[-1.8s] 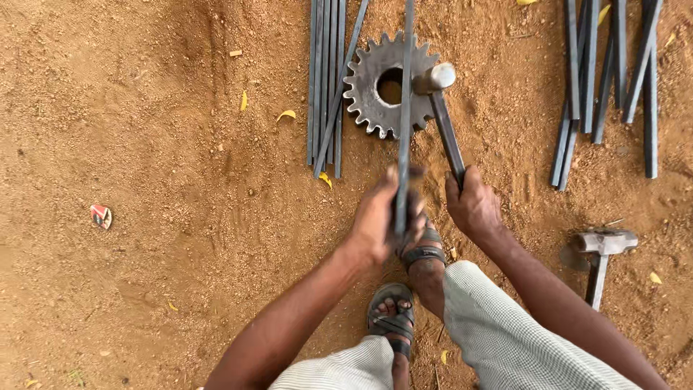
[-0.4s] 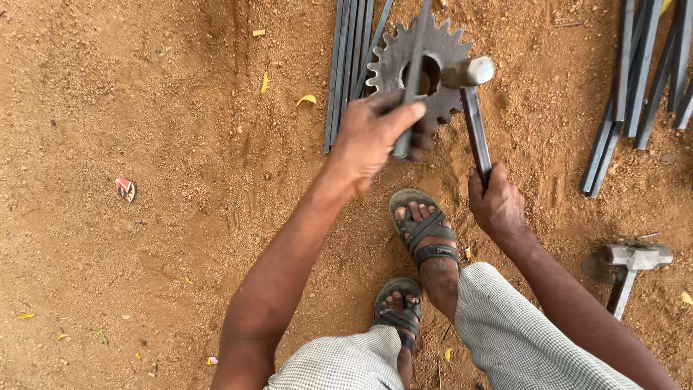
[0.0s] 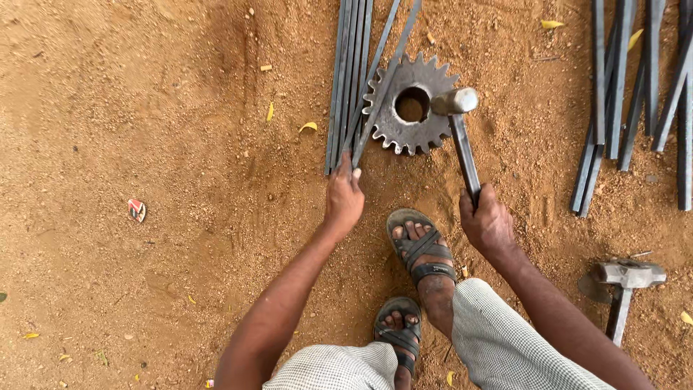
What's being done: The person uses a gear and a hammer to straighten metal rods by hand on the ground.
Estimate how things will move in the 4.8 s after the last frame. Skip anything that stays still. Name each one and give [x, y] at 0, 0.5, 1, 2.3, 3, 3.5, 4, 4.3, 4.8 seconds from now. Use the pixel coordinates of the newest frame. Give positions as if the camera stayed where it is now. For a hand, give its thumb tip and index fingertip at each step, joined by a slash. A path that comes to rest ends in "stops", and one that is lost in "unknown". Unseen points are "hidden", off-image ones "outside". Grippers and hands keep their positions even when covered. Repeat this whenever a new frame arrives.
small hammer with metal handle: [461, 141] [468, 158] [505, 294] [506, 215] [491, 211] [486, 210] [478, 211] [476, 208] [481, 204]
square metal rod: [387, 81] [357, 97] [380, 188] hidden hidden hidden hidden hidden hidden
square metal rod: [599, 69] [599, 69] [599, 69] [594, 22] [448, 90] [428, 90] [443, 79] [446, 78] [436, 88]
left hand: [356, 169]/[346, 140] [350, 193]/[333, 173] [361, 310]/[355, 279] [415, 159]/[412, 159] [371, 176]/[369, 178] [413, 155]/[426, 159] [422, 94]/[460, 112] [421, 88]/[464, 104] [416, 86]/[455, 100]
right hand: [467, 194]/[476, 203] [474, 211]/[477, 220] [501, 317]/[511, 318] [582, 130]/[598, 141] [484, 219]/[502, 209] [492, 256]/[499, 257] [475, 241]/[471, 252] [476, 241]/[468, 250] [483, 237]/[477, 250]

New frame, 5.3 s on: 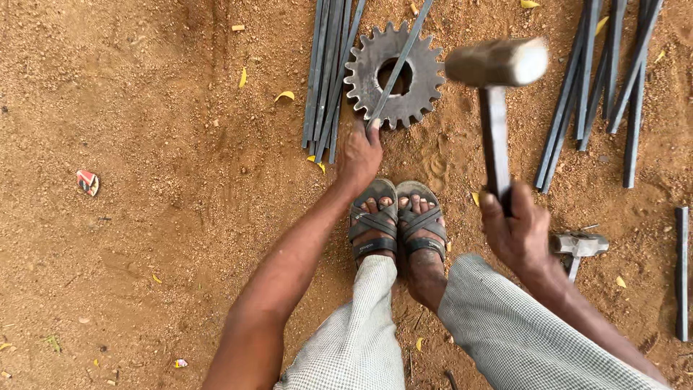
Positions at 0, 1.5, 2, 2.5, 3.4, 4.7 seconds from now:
small hammer with metal handle: [495, 125] [456, 153] [451, 137] [452, 138] [453, 117] [448, 96]
square metal rod: [398, 65] [424, 57] [422, 54] [412, 66] [399, 64] [381, 109]
left hand: [375, 127]/[371, 135] [415, 82]/[450, 83] [407, 49]/[447, 57] [399, 55]/[446, 55] [382, 112]/[385, 144] [350, 209]/[352, 235]
right hand: [490, 196]/[496, 202] [452, 172]/[460, 179] [452, 172]/[461, 178] [452, 172]/[461, 177] [444, 150]/[451, 153] [455, 153]/[465, 161]

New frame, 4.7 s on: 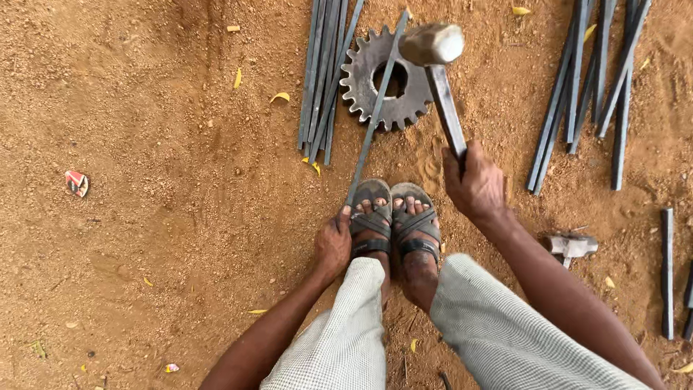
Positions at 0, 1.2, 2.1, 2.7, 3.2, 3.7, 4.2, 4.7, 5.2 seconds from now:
small hammer with metal handle: [443, 97] [442, 137] [444, 139] [482, 97] [449, 107] [442, 114] [445, 112] [453, 112] [453, 141]
square metal rod: [377, 110] [406, 60] [399, 72] [389, 77] [388, 72] outside [341, 32] [425, 72] [459, 12]
left hand: [346, 209]/[347, 236] [384, 51]/[427, 50] [377, 53]/[419, 56] [375, 148]/[381, 159] [372, 142]/[388, 158] outside [368, 75]/[339, 29] [400, 123]/[415, 136] [449, 29]/[467, 60]
right hand: [450, 154]/[460, 162] [440, 179]/[455, 182] [441, 179]/[454, 180] [461, 154]/[470, 161] [446, 162]/[457, 172] [445, 164]/[462, 167] [445, 165]/[461, 169] [454, 166]/[454, 175] [450, 167]/[462, 172]

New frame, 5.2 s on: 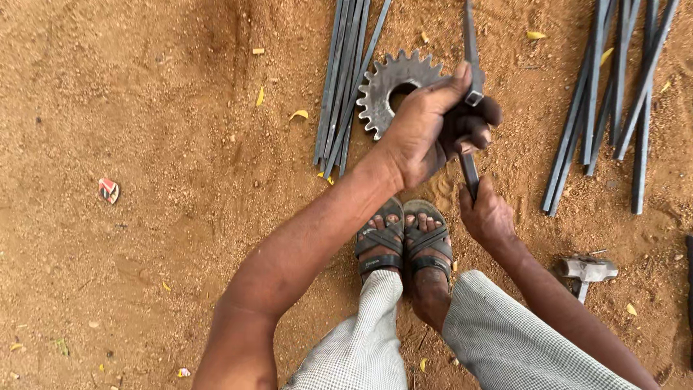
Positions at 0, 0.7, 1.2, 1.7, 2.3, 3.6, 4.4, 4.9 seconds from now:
small hammer with metal handle: [467, 163] [469, 167] [471, 162] [471, 152] [479, 125] [460, 143] [458, 138] [462, 151]
square metal rod: [471, 49] [468, 67] [461, 72] [445, 82] [414, 85] [432, 78] [394, 82] [349, 64]
left hand: [461, 64]/[479, 92] [452, 77]/[471, 110] [445, 76]/[471, 103] [441, 94]/[448, 119] [387, 140]/[386, 159] [409, 47]/[434, 86] [384, 118]/[387, 122] [340, 127]/[308, 101]
right hand: [464, 188]/[475, 193] [464, 187]/[475, 193] [465, 186]/[477, 191] [466, 185]/[477, 190] [469, 189]/[479, 199] [463, 190]/[474, 196] [461, 191]/[472, 199] [455, 203]/[462, 218]

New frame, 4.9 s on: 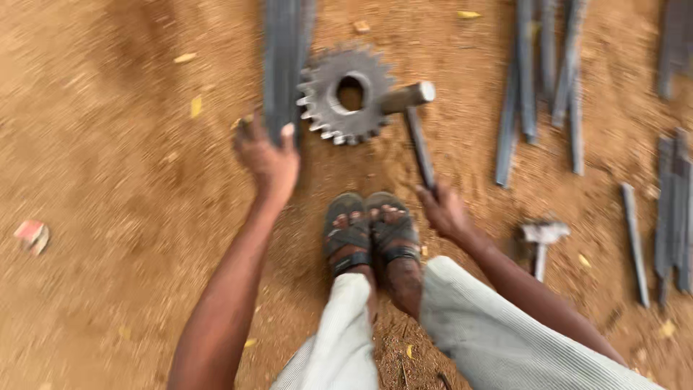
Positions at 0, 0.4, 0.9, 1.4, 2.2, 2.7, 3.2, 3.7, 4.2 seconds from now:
small hammer with metal handle: [416, 135] [431, 165] [431, 165] [423, 150] [414, 167] [416, 167] [417, 169] [417, 170] [430, 158]
square metal rod: [526, 67] [526, 67] [514, 38] [387, 60] [390, 49] [393, 56] [392, 63] [385, 66] [358, 79]
left hand: [288, 128]/[248, 105] [302, 143]/[292, 131] [347, 108]/[348, 108] [308, 124]/[307, 135] [373, 54]/[409, 74] [375, 54]/[413, 67] [377, 62]/[415, 48] [376, 52]/[424, 41] [337, 138]/[343, 155]
right hand: [417, 189]/[426, 202] [492, 153]/[496, 162] [492, 113]/[502, 120] [430, 170]/[440, 165] [416, 198]/[416, 206] [424, 189]/[420, 202] [422, 192]/[419, 203] [423, 193]/[420, 204] [438, 208]/[446, 214]

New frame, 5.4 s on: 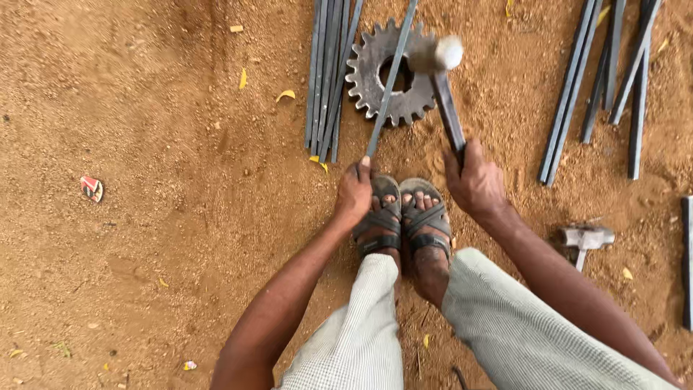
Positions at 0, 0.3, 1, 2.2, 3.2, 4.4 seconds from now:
small hammer with metal handle: [445, 100] [448, 114] [453, 128] [455, 125] [440, 91] [456, 136]
square metal rod: [392, 78] [404, 83] [427, 59] [422, 67] [391, 85] [424, 64]
left hand: [365, 162]/[374, 172] [385, 121]/[411, 133] [402, 39]/[440, 63] [400, 47]/[437, 59] [358, 195]/[349, 167] [391, 44]/[433, 75]

